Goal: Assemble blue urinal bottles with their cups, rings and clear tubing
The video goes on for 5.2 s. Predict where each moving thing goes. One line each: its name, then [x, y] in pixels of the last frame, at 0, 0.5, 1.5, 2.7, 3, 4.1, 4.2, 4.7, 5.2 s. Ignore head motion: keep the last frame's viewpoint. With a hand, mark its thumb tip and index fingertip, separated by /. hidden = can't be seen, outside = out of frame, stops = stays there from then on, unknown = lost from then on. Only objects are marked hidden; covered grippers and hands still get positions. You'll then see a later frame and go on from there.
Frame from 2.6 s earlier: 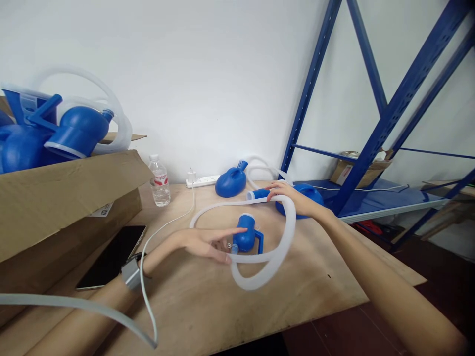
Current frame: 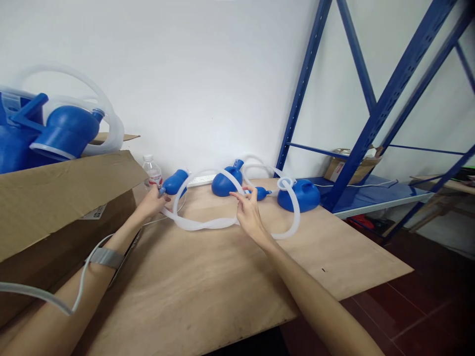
blue urinal cup with handle: [175, 182] [200, 207] [208, 211] [208, 200] [208, 201] [204, 201] [203, 201] [214, 205] [207, 203]
clear corrugated tubing: [212, 224] [211, 241] [214, 248] [221, 253] [225, 245] [219, 264] [219, 267] [220, 263] [225, 274]
left hand: [172, 195]/[167, 186] [183, 206]/[185, 198] [187, 206]/[195, 187] [195, 214]/[199, 198] [192, 218]/[198, 201] unknown
right hand: [243, 203]/[229, 192] [237, 206]/[232, 190] [218, 222]/[221, 205] [273, 190]/[274, 180] [287, 203]/[294, 186] [255, 239]/[242, 235] [260, 240]/[244, 239] [255, 239]/[246, 235] [253, 246]/[255, 252]

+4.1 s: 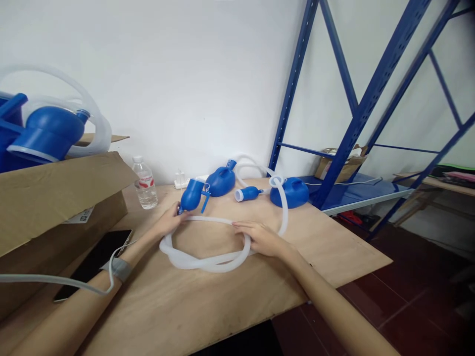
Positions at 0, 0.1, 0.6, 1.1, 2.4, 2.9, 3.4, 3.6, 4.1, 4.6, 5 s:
blue urinal cup with handle: [196, 203] [195, 203] [206, 207] [199, 204] [211, 202] [236, 204] [261, 197] [270, 196] [271, 190] stops
clear corrugated tubing: [212, 265] [212, 267] [212, 264] [216, 275] [224, 265] [270, 287] [290, 297] [314, 277] [309, 257] [309, 249] [296, 236]
blue urinal bottle: [220, 181] [220, 181] [220, 181] [220, 181] [220, 181] [220, 181] [220, 181] [220, 181] [222, 181] [212, 192] [179, 229]
clear corrugated tubing: [246, 161] [246, 161] [246, 161] [246, 161] [246, 161] [246, 161] [246, 161] [246, 161] [246, 161] [246, 165] [230, 168]
right hand: [247, 238]/[234, 235] [252, 239]/[236, 239] [246, 239]/[238, 235] [243, 246]/[246, 251] [274, 197]/[276, 181] [302, 250]/[290, 236] [300, 333]/[282, 281] [255, 288]/[249, 250] [261, 245]/[256, 230] [264, 239]/[253, 232] [244, 215]/[241, 197]

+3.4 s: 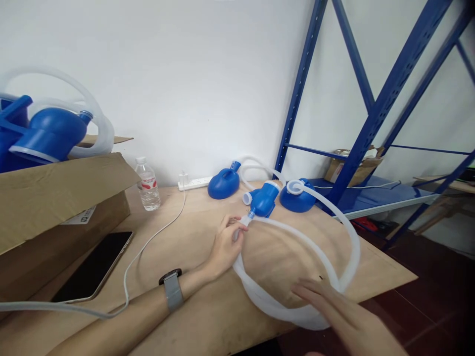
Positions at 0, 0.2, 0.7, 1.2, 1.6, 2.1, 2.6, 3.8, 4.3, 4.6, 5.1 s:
blue urinal cup with handle: [264, 200] [275, 199] [276, 193] stops
clear corrugated tubing: [295, 315] [323, 293] [315, 262] [315, 253] [300, 246] [276, 226] stops
blue urinal bottle: [223, 184] [223, 184] [224, 183] [213, 194] [176, 232] [160, 263] [161, 261] [180, 273] [175, 274] [171, 278] [171, 285]
blue urinal cup with handle: [252, 197] [252, 197] [252, 197] [252, 197] [252, 197] [240, 192] [210, 213] [219, 220] stops
clear corrugated tubing: [251, 163] [251, 163] [251, 163] [249, 166] [230, 169] [215, 166] [204, 181] [219, 182] stops
left hand: [239, 233]/[248, 231] [248, 224]/[258, 221] [240, 189]/[233, 177] [222, 192]/[211, 178] [199, 211]/[186, 200] [173, 200]/[167, 192] [174, 198]/[171, 190] [197, 205]/[194, 208] [193, 188]/[200, 202] [190, 172]/[181, 191] [181, 153]/[176, 164]
right hand: outside/[286, 295] [257, 300]/[250, 258] [264, 252]/[259, 235] [267, 245]/[256, 237] [247, 219]/[243, 200] [231, 201]/[236, 188] [203, 228]/[209, 222] [191, 214]/[195, 199] [189, 214]/[195, 199] [185, 217]/[190, 201] [182, 221]/[187, 202]

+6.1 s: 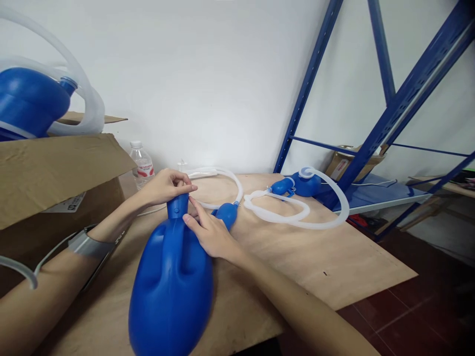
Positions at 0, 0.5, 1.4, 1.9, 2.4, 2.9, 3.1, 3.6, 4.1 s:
blue urinal bottle: [171, 287] [171, 289] [137, 288] [192, 289] [234, 291] [278, 292] [283, 288] [302, 268] [244, 198]
thin white plastic ring: hidden hidden [178, 193] [191, 191] [201, 198] [213, 205] [213, 212] [205, 215] [181, 221]
left hand: [198, 189]/[189, 193] [199, 186]/[192, 185] [193, 173]/[184, 180] [198, 165]/[191, 174] [214, 186]/[204, 194] [216, 219]/[208, 220] [217, 229]/[210, 227] [207, 235]/[193, 227] [180, 232]/[177, 224]
right hand: [183, 213]/[189, 195] [183, 215]/[189, 196] [178, 217]/[183, 198] [165, 220]/[173, 204] unknown

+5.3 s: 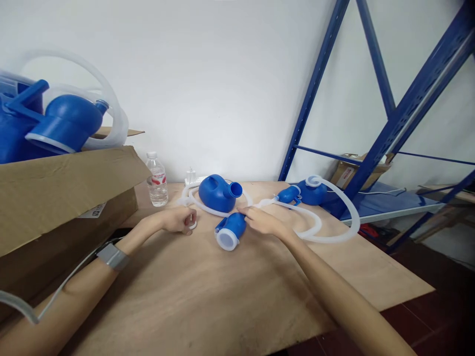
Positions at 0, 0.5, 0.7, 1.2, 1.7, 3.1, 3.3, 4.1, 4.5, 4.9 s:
blue urinal cup with handle: [232, 229] [209, 234] [210, 240] [219, 235] [215, 237] [210, 237] [211, 232] [195, 238] [196, 242] [201, 250]
translucent cup ring with lid: [226, 239] [196, 245] [196, 250] [206, 239] [207, 242] [166, 252] stops
left hand: [189, 234]/[192, 225] [205, 253]/[197, 223] [202, 254]/[198, 229] [180, 230]/[181, 214] [205, 256]/[203, 259] [199, 247]/[191, 253] [196, 243]/[184, 255] [195, 246]/[186, 225] [198, 250]/[187, 228] [201, 265]/[197, 239]
right hand: [244, 218]/[233, 209] [230, 227]/[219, 219] [228, 233]/[218, 223] [237, 227]/[228, 226] [234, 231]/[226, 229] [231, 233]/[222, 230] [230, 232]/[222, 226] [224, 238]/[215, 221] [224, 222]/[216, 227] [222, 226]/[217, 235]

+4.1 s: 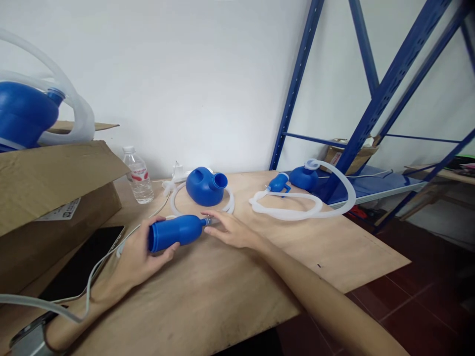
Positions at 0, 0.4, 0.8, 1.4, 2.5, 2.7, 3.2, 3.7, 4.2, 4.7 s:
blue urinal cup with handle: [177, 232] [178, 236] [184, 243] [180, 246] [178, 234] [178, 231] [181, 236] [180, 233] [185, 238] [185, 242]
left hand: [176, 240]/[165, 220] [178, 243]/[166, 223] [182, 258]/[177, 233] [179, 258]/[171, 233] [180, 233]/[159, 234] [177, 226]/[160, 235] [183, 242]/[168, 228] [179, 231]/[160, 236] [186, 247]/[172, 228] [181, 245]/[170, 236]
right hand: [206, 229]/[198, 213] [206, 213]/[199, 220] [205, 218]/[201, 227] [203, 216]/[200, 224] [209, 212]/[207, 216] [208, 214]/[206, 215] [210, 212]/[209, 219] [214, 207]/[212, 212] [215, 223]/[198, 216] [210, 236]/[199, 227]

